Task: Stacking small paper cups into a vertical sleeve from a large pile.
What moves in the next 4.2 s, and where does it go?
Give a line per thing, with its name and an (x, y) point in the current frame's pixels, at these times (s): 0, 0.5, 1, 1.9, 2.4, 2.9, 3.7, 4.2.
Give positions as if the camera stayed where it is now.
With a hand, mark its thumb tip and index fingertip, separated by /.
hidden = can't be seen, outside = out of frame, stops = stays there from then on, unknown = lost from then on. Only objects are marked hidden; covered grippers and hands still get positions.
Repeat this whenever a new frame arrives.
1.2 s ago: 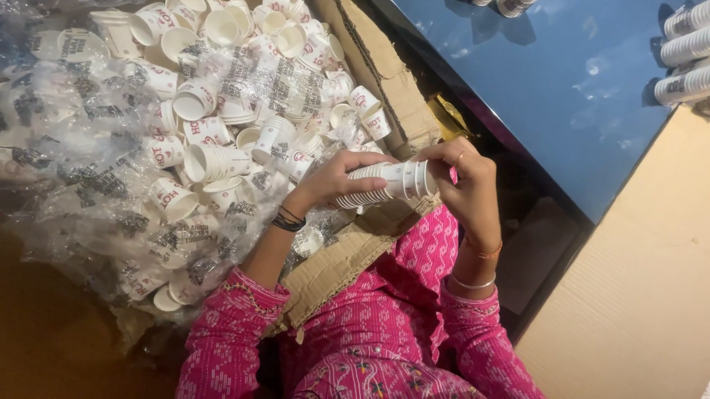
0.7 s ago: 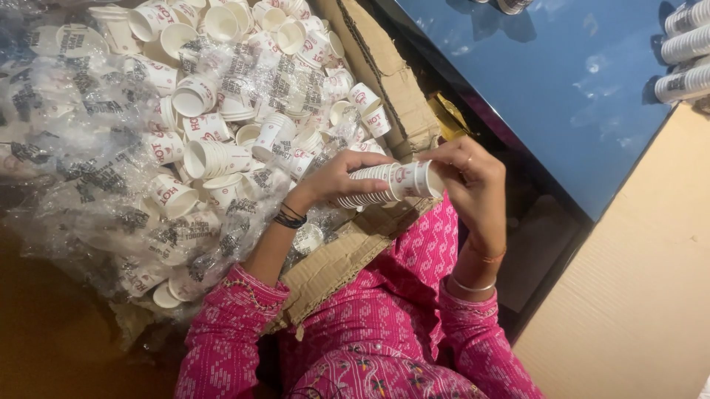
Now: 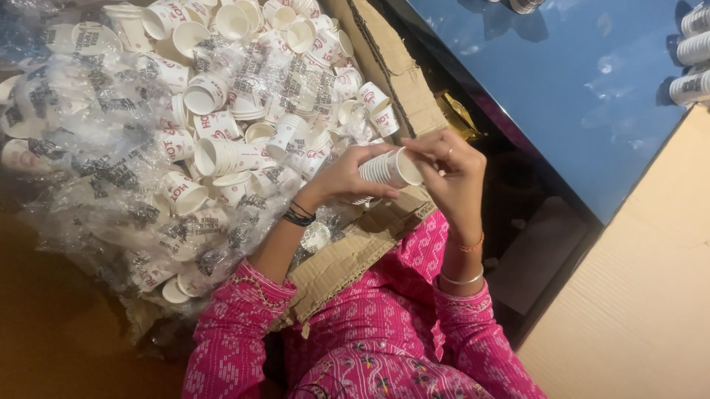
tall stack of white paper cups: (383, 170) (362, 153) (366, 141) (363, 138) (370, 146) (377, 179) (407, 201) (430, 175)
left hand: (393, 198)/(404, 159) (383, 187)/(381, 121) (389, 169)/(358, 88) (378, 152)/(365, 82) (378, 161)/(381, 99) (387, 198)/(408, 141) (415, 218)/(424, 166) (351, 118)/(335, 89)
right hand: (414, 149)/(410, 135) (358, 211)/(358, 196) (408, 162)/(415, 145) (389, 167)/(388, 158) (378, 172)/(386, 166) (443, 154)/(452, 132) (426, 193)/(407, 159) (464, 175)/(440, 152)

